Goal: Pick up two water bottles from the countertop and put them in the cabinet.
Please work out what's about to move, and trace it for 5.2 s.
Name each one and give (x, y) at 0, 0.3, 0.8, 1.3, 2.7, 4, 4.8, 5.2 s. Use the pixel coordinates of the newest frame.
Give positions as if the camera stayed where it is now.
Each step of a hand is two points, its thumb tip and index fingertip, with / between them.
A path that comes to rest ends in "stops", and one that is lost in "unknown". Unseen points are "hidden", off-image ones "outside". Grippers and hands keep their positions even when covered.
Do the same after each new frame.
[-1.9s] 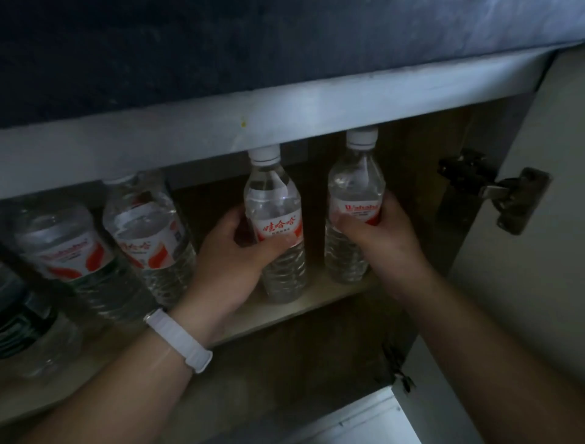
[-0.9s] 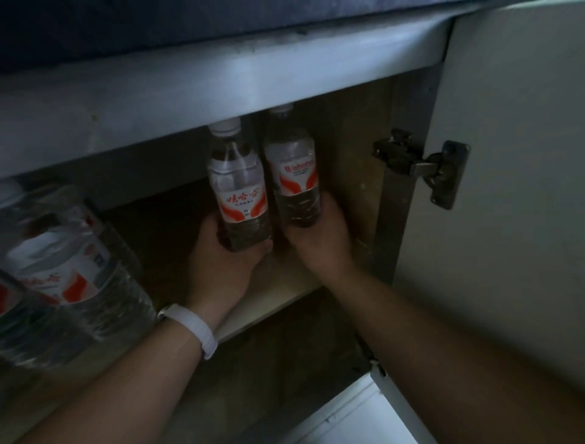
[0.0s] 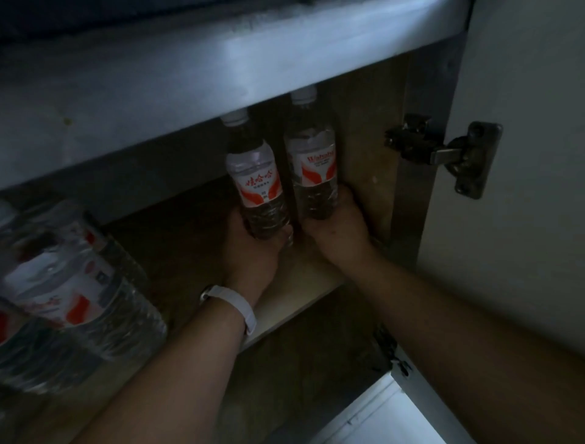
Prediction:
red-label water bottle: (256, 179) (258, 180) (260, 192) stops
red-label water bottle: (313, 157) (314, 160) (318, 178) stops
red-label water bottle: (78, 293) (78, 293) (78, 293) (70, 284) (196, 205) stops
red-label water bottle: (27, 339) (27, 339) (27, 339) outside (121, 226) (129, 226) stops
left hand: (289, 226)/(250, 197) (295, 224)/(264, 198) (142, 375)/(110, 348) (39, 355)/outside (164, 253)/(98, 227) (24, 434)/outside outside outside
right hand: (299, 213)/(319, 184) (302, 211)/(322, 185) (188, 302)/(200, 258) (49, 365)/(93, 288) (185, 254)/(201, 219) (158, 327)/(162, 274) outside outside

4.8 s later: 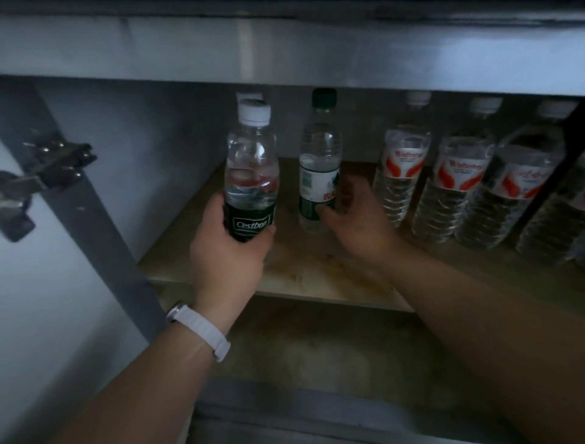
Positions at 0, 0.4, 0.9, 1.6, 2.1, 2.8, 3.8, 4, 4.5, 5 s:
red-label water bottle: (402, 163) (402, 163) (402, 163) (403, 158) (396, 153) (393, 162) (391, 159) (391, 160) (390, 169) (390, 169)
dark-green-label C'estbon bottle: (251, 183) (202, 176) (206, 186) (206, 179) (206, 179) (206, 179) (206, 179) (206, 179) (206, 179) (203, 173)
green-capped water bottle: (320, 165) (318, 163) (319, 166) (320, 159) (318, 156) (322, 157) (340, 157) (342, 157) (341, 164) (341, 164)
left hand: (273, 225)/(246, 195) (230, 212)/(202, 184) (244, 250)/(195, 209) (343, 213)/(306, 178) (333, 203)/(305, 177) (337, 204)/(315, 183) (347, 205)/(333, 181) (350, 211)/(336, 181) (239, 220)/(204, 195) (235, 216)/(197, 197)
right hand: (316, 206)/(342, 175) (302, 204)/(329, 178) (314, 212)/(342, 181) (364, 207)/(417, 168) (375, 195)/(411, 171) (357, 205)/(398, 183) (357, 209)/(394, 187) (358, 210)/(377, 190) (286, 219)/(300, 188) (230, 214)/(259, 181)

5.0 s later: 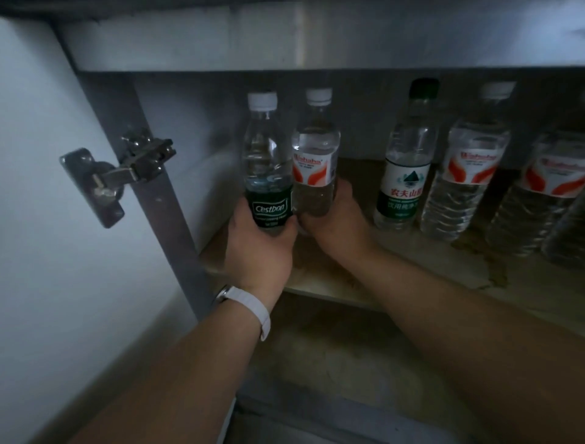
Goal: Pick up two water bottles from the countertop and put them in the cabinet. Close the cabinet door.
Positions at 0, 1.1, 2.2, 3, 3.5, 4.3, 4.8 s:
red-label water bottle: (314, 160) (349, 157) (373, 162) hidden hidden hidden hidden
dark-green-label C'estbon bottle: (267, 169) (290, 149) (325, 161) hidden hidden hidden hidden
pale cabinet door: (73, 265) (73, 265) (73, 265) (73, 265) (73, 265) outside outside
left hand: (295, 214)/(258, 194) (308, 192)/(285, 170) (418, 311)/(410, 266) unknown
right hand: (289, 212)/(319, 180) (327, 202)/(351, 179) (454, 315)/(447, 291) unknown

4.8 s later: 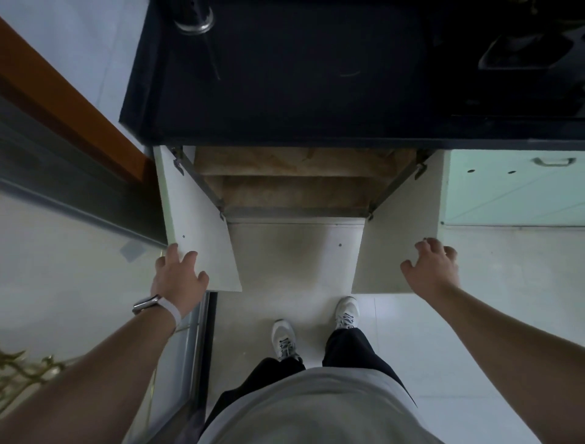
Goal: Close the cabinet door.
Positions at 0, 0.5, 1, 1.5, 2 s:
pale cabinet door: (197, 224) (208, 216) (229, 195) (241, 173) (237, 165)
pale cabinet door: (407, 229) (381, 216) (376, 195) (367, 183) (367, 175)
left hand: (202, 271)/(192, 255) (231, 267)/(232, 244) (251, 231)/(252, 189) (280, 177)/(275, 140) (277, 151)/(272, 128)
right hand: (407, 262)/(420, 246) (363, 242)/(360, 222) (333, 215)/(333, 171) (322, 182)/(321, 142) (330, 148)/(322, 130)

